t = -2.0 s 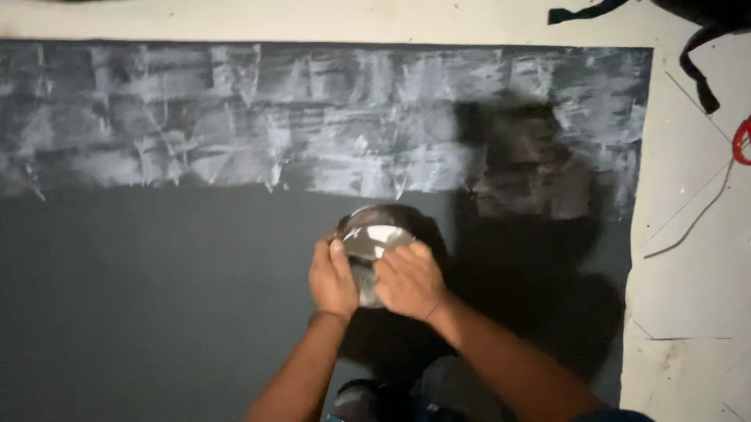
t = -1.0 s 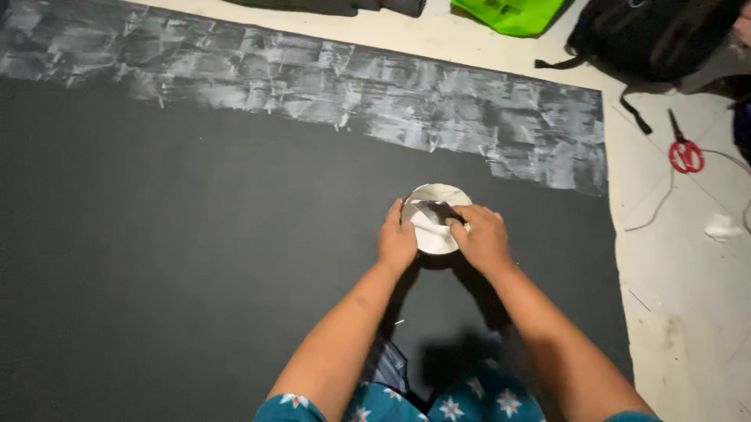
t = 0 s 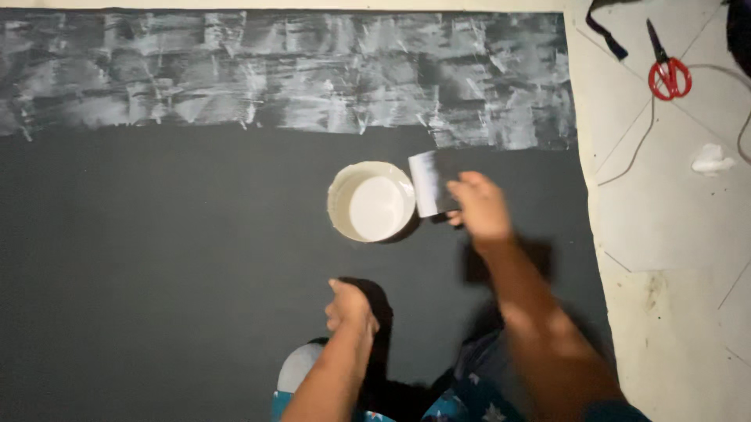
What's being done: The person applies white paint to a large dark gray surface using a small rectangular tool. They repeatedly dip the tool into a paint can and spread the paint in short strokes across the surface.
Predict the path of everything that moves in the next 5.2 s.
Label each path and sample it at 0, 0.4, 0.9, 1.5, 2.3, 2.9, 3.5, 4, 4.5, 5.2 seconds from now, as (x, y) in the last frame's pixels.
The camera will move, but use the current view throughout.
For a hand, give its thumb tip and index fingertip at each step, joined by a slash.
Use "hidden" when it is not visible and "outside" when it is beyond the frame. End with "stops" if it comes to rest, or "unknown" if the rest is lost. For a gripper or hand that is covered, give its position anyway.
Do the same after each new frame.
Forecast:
small rectangular paint spreader: (433, 183) (517, 169) (556, 166) (596, 166) (434, 175) (381, 187) (431, 177) (465, 201) (558, 202) (605, 203)
left hand: (326, 275)/(334, 297) (337, 271)/(331, 314) (349, 281)/(345, 320) (377, 300)/(353, 326) (333, 263)/(328, 305) (363, 268)/(324, 272) (334, 288)/(283, 228) (329, 289)/(280, 231) (323, 291)/(271, 234) (320, 292)/(269, 235)
right hand: (452, 183)/(456, 175) (522, 165)/(527, 165) (557, 176)/(560, 175) (590, 172)/(593, 175) (451, 179)/(453, 169) (401, 192)/(398, 180) (445, 189)/(451, 178) (469, 224)/(476, 212) (572, 212)/(584, 208) (602, 212)/(610, 213)

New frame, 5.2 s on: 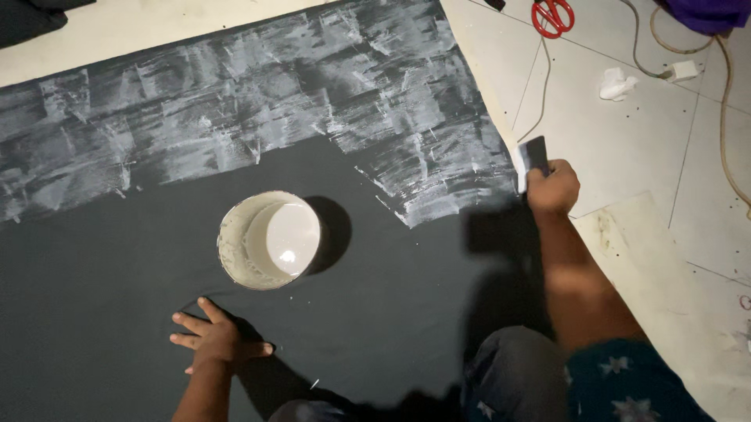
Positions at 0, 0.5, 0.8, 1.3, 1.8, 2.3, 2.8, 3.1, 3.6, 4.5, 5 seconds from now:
small rectangular paint spreader: (532, 161) (393, 218) (492, 188) (278, 218) (327, 199) (427, 229) (532, 202) (537, 198) (520, 195) (382, 278) (391, 288)
left hand: (272, 346)/(198, 303) (275, 343)/(200, 299) (277, 342)/(205, 295) (278, 340)/(206, 293) (278, 341)/(205, 294) (277, 339)/(202, 296) (275, 341)/(201, 299) (274, 340)/(198, 301) (277, 341)/(200, 298) (269, 357)/(248, 335) (299, 395)/(286, 381)
right hand: (531, 171)/(540, 169) (413, 231)/(419, 220) (489, 190)/(501, 177) (303, 215)/(301, 207) (345, 208)/(352, 187) (442, 248)/(444, 237) (541, 208)/(546, 205) (547, 205)/(552, 200) (523, 197)/(530, 193) (378, 288)/(390, 255) (383, 346)/(388, 315)

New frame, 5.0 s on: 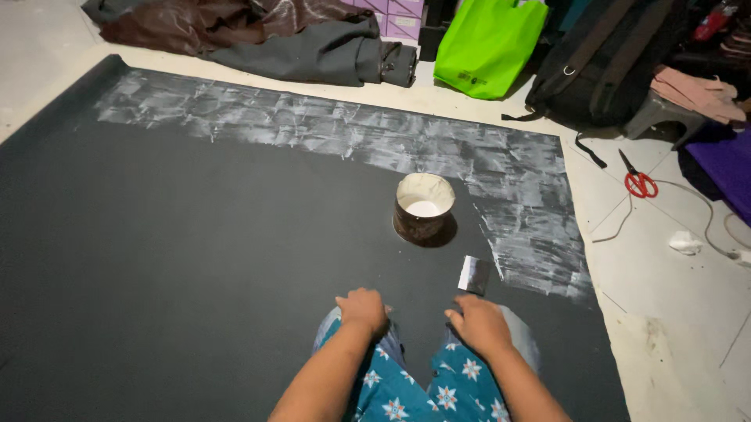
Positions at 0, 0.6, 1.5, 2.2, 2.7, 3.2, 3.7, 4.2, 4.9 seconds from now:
open paint can: (424, 207) (424, 207) (424, 207) (424, 204) (420, 207) (336, 210) (292, 215) stops
small rectangular paint spreader: (474, 275) (472, 273) (474, 274) (480, 274) (480, 274) (476, 276) (474, 276) (473, 280) (323, 205)
left hand: (384, 307)/(375, 301) (387, 308)/(364, 301) (387, 308)/(372, 298) (420, 205)/(416, 224) (410, 220)/(413, 223) (327, 221)/(329, 225) (285, 230)/(288, 234) (336, 283)/(279, 284) (282, 272)/(263, 280)
right hand: (451, 310)/(460, 299) (452, 313)/(462, 302) (477, 304)/(486, 293) (479, 292)/(483, 305) (476, 292)/(482, 304) (475, 295)/(480, 302) (474, 296)/(481, 302) (465, 277)/(486, 274) (337, 212)/(340, 204)

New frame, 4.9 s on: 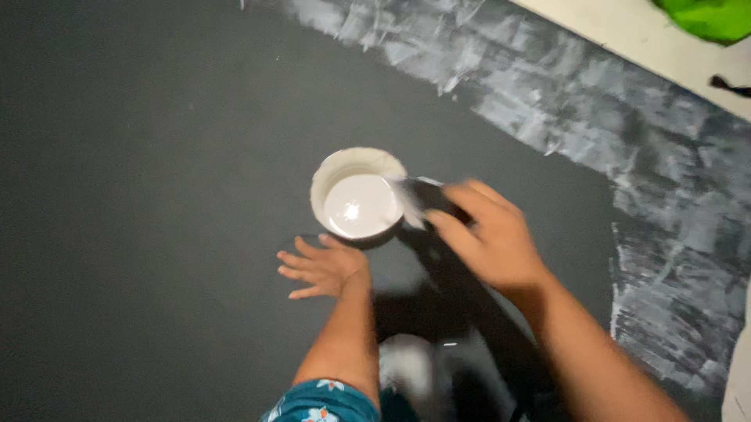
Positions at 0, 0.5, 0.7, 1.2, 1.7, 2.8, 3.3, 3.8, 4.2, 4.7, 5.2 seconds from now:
small rectangular paint spreader: (417, 199) (335, 183) (396, 161) (561, 194) (533, 157) (554, 172) (346, 183) (508, 190) (628, 254) (586, 242) (510, 190)
left hand: (322, 237)/(296, 239) (323, 245)/(293, 247) (325, 240)/(292, 249) (336, 248)/(288, 251) (325, 246)/(278, 254) (332, 239)/(296, 249) stops
right hand: (440, 224)/(445, 205) (362, 195)/(363, 190) (419, 172)/(426, 158) (570, 197)/(588, 195) (527, 165)/(540, 156) (575, 193)/(577, 188) (365, 185)/(365, 184) (516, 201)/(521, 198) (624, 257)/(637, 255) (596, 252)/(608, 244) (513, 203)/(523, 200)

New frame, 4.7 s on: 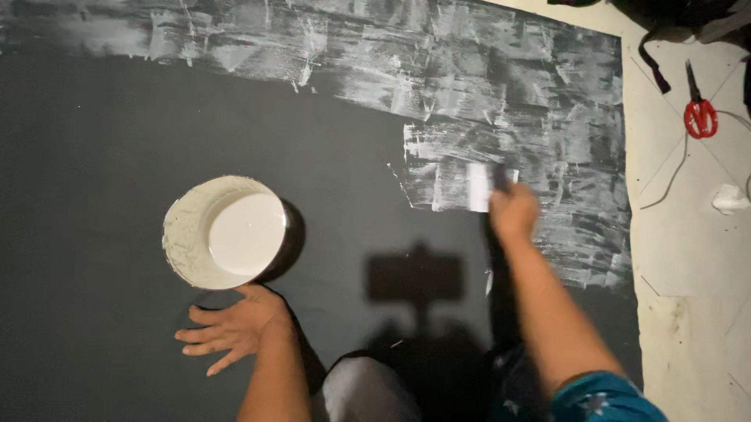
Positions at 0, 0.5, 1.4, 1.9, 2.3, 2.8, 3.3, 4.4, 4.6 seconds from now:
small rectangular paint spreader: (487, 186) (394, 168) (286, 205) (540, 251) (447, 226) (550, 248) (417, 235) (355, 152) (354, 160)
left hand: (227, 276)/(189, 314) (233, 277)/(195, 307) (230, 277)/(196, 310) (222, 279)/(192, 311) (219, 278)/(192, 311) (224, 279)/(190, 311) (225, 282)/(190, 313) (242, 276)/(191, 315) (264, 287)/(198, 324)
right hand: (497, 193)/(505, 181) (402, 180)/(411, 173) (315, 221)/(320, 206) (541, 259)/(553, 255) (458, 244)/(462, 240) (549, 254)/(559, 253) (426, 246)/(432, 244) (363, 161)/(373, 153) (362, 166)/(370, 165)

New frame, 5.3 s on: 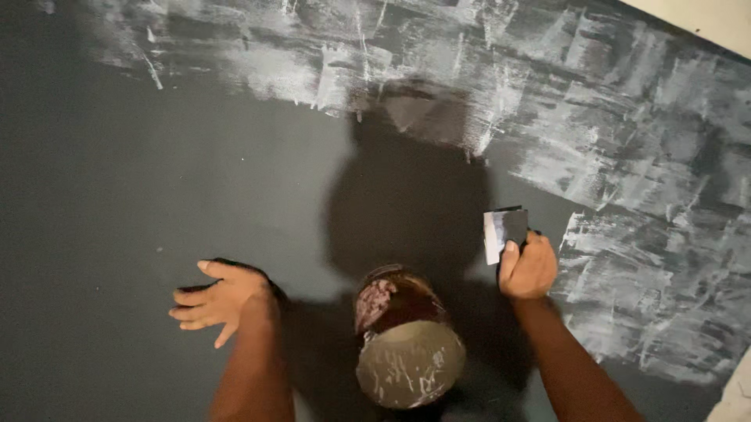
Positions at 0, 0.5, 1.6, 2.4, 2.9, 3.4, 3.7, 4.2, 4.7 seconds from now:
open paint can: (406, 338) (406, 338) (404, 347) (559, 415) outside stops
small rectangular paint spreader: (506, 234) (508, 242) (493, 347) outside (570, 415) outside (516, 276) (441, 182) (560, 219)
left hand: (198, 263)/(174, 293) (202, 271)/(177, 301) (203, 255)/(175, 290) (192, 250)/(166, 289) (198, 248)/(190, 277) (203, 248)/(175, 283) (203, 250)/(174, 286) (195, 260)/(172, 293) (188, 260)/(166, 292)
right hand: (511, 242)/(523, 231) (510, 243)/(525, 236) (441, 358)/(491, 350) outside outside outside (527, 297)/(548, 286) (446, 200)/(457, 198) (562, 229)/(581, 227)

